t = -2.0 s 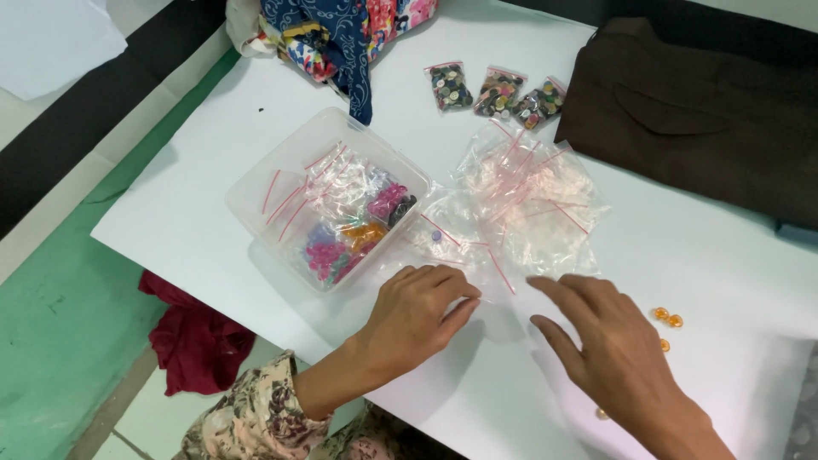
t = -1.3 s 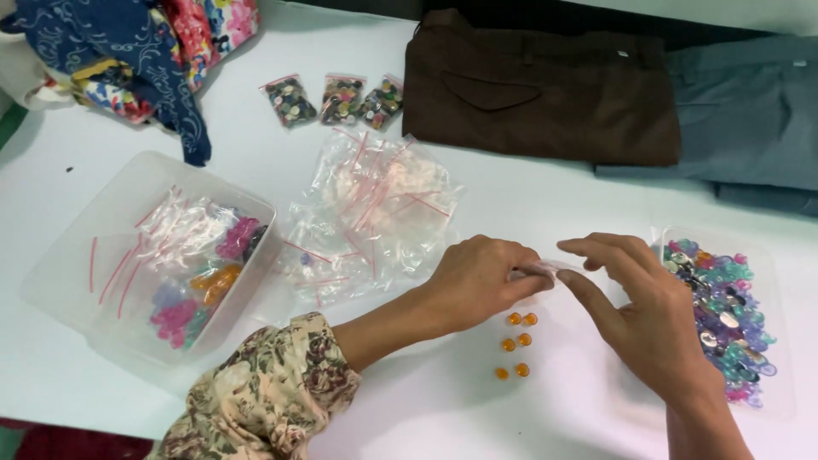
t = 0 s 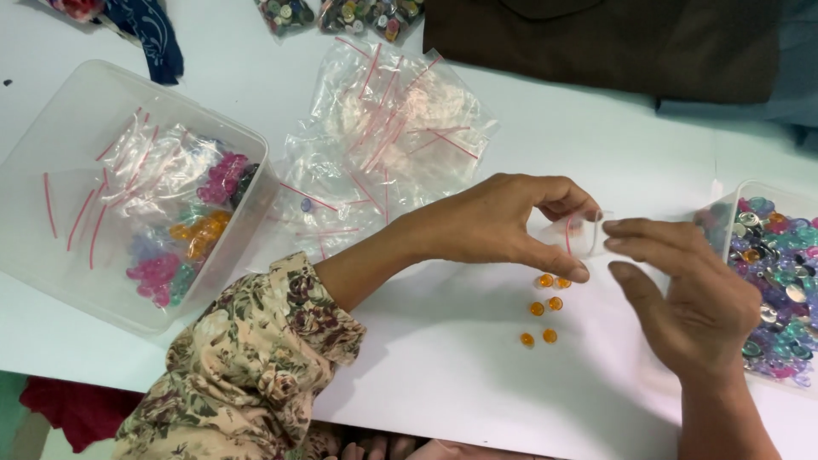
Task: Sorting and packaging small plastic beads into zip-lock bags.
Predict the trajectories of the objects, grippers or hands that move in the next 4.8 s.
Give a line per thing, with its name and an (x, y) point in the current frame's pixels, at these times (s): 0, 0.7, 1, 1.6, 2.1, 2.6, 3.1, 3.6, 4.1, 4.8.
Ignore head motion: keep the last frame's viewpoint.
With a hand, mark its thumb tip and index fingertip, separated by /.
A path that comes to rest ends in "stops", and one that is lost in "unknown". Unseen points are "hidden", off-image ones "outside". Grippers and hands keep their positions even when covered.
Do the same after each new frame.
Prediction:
small clear zip-lock bag: (573, 238) (564, 233) (555, 232) (559, 229) (556, 227) (556, 236) (555, 224) (551, 225) (553, 238) (551, 230)
pair of orange beads: (563, 259) (563, 259) (563, 259) (563, 259) (582, 245) (605, 228) hidden hidden hidden hidden
pair of orange beads: (553, 281) (553, 281) (553, 281) (553, 281) (553, 281) (553, 281) (553, 281) (550, 277) (581, 250) hidden
left hand: (581, 279)/(592, 225) (562, 274)/(570, 227) (567, 272)/(569, 217) (566, 270)/(571, 213) (561, 269)/(572, 210) (563, 279)/(568, 222) (561, 265)/(570, 206) (556, 265)/(565, 208) (554, 278)/(564, 219) (554, 271)/(564, 211)
right hand: (611, 263)/(617, 246) (587, 243)/(573, 233) (594, 224)/(597, 204) (608, 231)/(614, 218) (567, 262)/(568, 271) (599, 231)/(604, 219) (585, 266)/(580, 241) (545, 284)/(533, 276) (580, 260)/(579, 244) (564, 290)/(560, 282)

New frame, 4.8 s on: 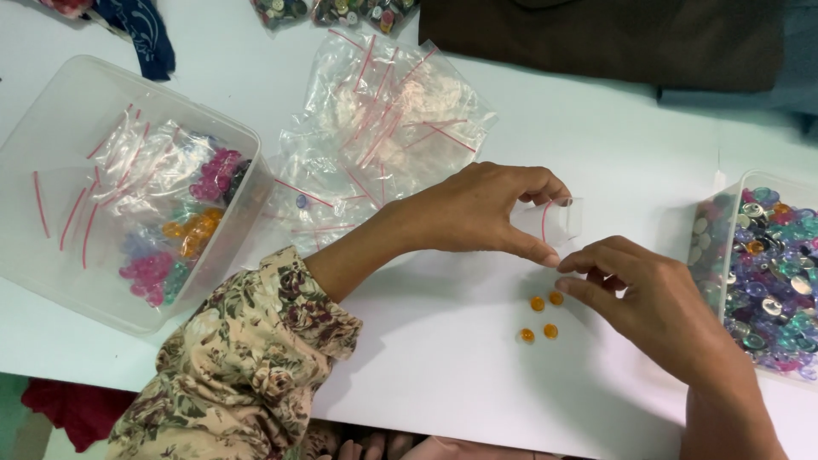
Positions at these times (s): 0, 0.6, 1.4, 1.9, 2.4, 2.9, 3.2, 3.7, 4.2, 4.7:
small clear zip-lock bag: (551, 224) (548, 230) (559, 246) (571, 262) (552, 250) (557, 232) (541, 227) (560, 218) (529, 171) (510, 173)
pair of orange beads: (547, 300) (566, 277) hidden hidden hidden hidden hidden hidden hidden hidden
orange bead: (527, 335) (527, 335) (527, 335) (527, 335) (527, 335) (499, 311) (573, 290) (569, 290) hidden hidden
left hand: (554, 265)/(563, 205) (549, 273)/(563, 212) (561, 292)/(575, 228) (573, 311)/(585, 246) (560, 294)/(574, 240) (571, 278)/(585, 218) (547, 267)/(572, 211) (566, 250)/(590, 203) (528, 196)/(555, 144) (508, 207)/(536, 151)
right hand: (565, 285)/(560, 277) (557, 288)/(551, 272) (567, 322)/(563, 291) (546, 344)/(539, 334) (491, 370)/(485, 334) (490, 321)/(487, 301) (554, 300)/(551, 282) (649, 217)/(641, 189) (511, 251)/(522, 214) (540, 221)/(534, 207)

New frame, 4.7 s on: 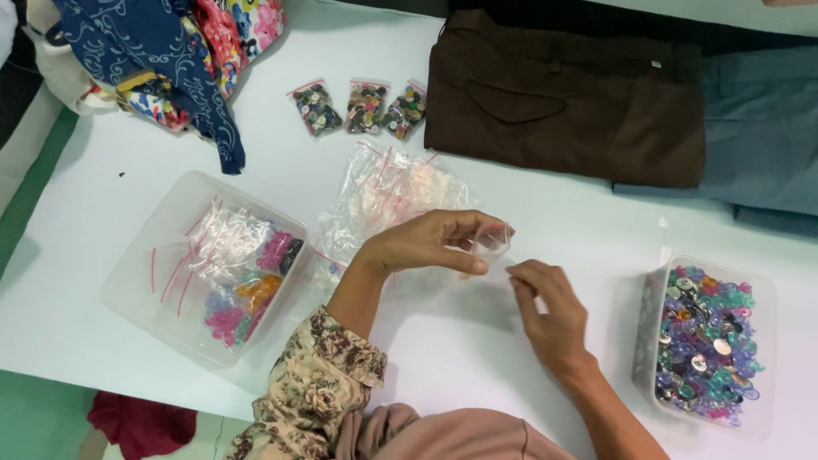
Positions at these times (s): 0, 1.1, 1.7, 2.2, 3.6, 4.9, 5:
small clear zip-lock bag: (487, 248) (543, 266) (551, 266) (553, 265) (552, 270) (546, 281) (546, 282)
left hand: (484, 274)/(508, 230) (521, 297)/(532, 244) (532, 280)/(529, 269) (536, 303)/(535, 276) (523, 278)/(521, 271) (525, 279)/(518, 276) (524, 277)/(517, 278)
right hand: (516, 280)/(510, 270) (540, 279)/(545, 275) (543, 276)/(548, 275) (549, 273)/(548, 276) (533, 279)/(535, 281) stops

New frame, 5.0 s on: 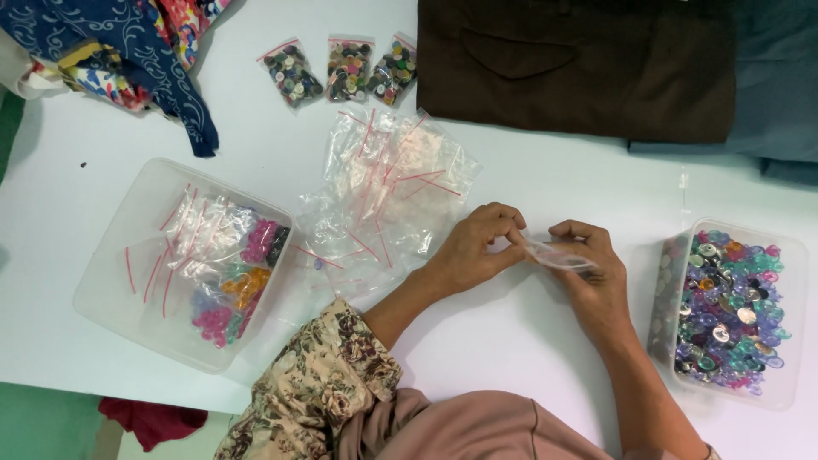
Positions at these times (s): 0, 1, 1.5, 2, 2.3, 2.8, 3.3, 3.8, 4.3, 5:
small clear zip-lock bag: (553, 254) (559, 249) (546, 242) (550, 236) (552, 238) (548, 236) stops
left hand: (529, 251)/(521, 251) (543, 279)/(524, 266) (534, 269)/(523, 260) (533, 252)/(519, 254) (536, 257)/(525, 253) (533, 256)/(519, 255) (533, 258)/(521, 256) stops
right hand: (540, 255)/(543, 251) (545, 259)/(547, 259) (538, 260)/(547, 261) (537, 261)/(539, 263) (540, 261)/(541, 264) (547, 257)/(550, 257) (546, 255)/(550, 259) (547, 258)/(552, 258) (558, 252)/(558, 254) (583, 238)/(556, 247)

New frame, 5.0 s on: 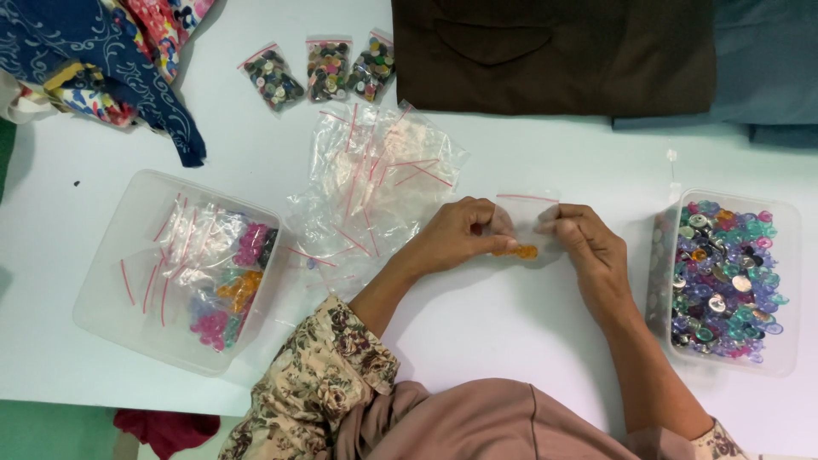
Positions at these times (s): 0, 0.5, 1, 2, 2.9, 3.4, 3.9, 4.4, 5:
small clear zip-lock bag: (525, 225) (535, 234) (543, 242) (526, 219) (526, 220) (532, 225) (538, 232) (526, 243) (533, 243)
left hand: (517, 248)/(501, 250) (522, 253)/(502, 253) (531, 264)/(514, 256) (518, 247)/(498, 246) (519, 241)/(500, 243) (519, 247)/(502, 251) (522, 251)/(514, 240) (520, 244)/(519, 228) (527, 245)/(523, 236)
right hand: (563, 220)/(539, 231) (552, 229)/(549, 229) (550, 230)/(552, 224) (525, 246)/(532, 236) (547, 230)/(551, 230) (556, 222)/(553, 220) (536, 235)/(539, 233) (509, 255)/(515, 245) (499, 268)/(508, 244)

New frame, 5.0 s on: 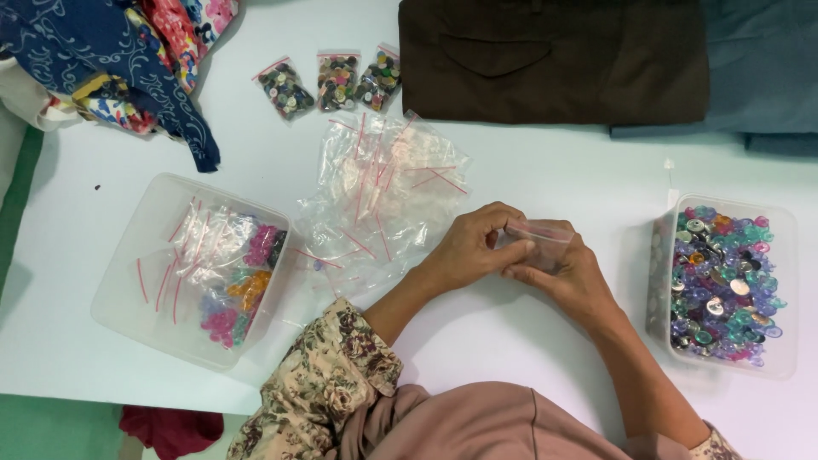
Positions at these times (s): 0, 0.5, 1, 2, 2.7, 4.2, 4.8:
right hand: (502, 271)/(510, 248) (508, 263)/(514, 248) (537, 250)/(540, 240) (534, 253)/(537, 236) (518, 267)/(518, 255) (547, 250)/(548, 241) (541, 250)/(540, 248)

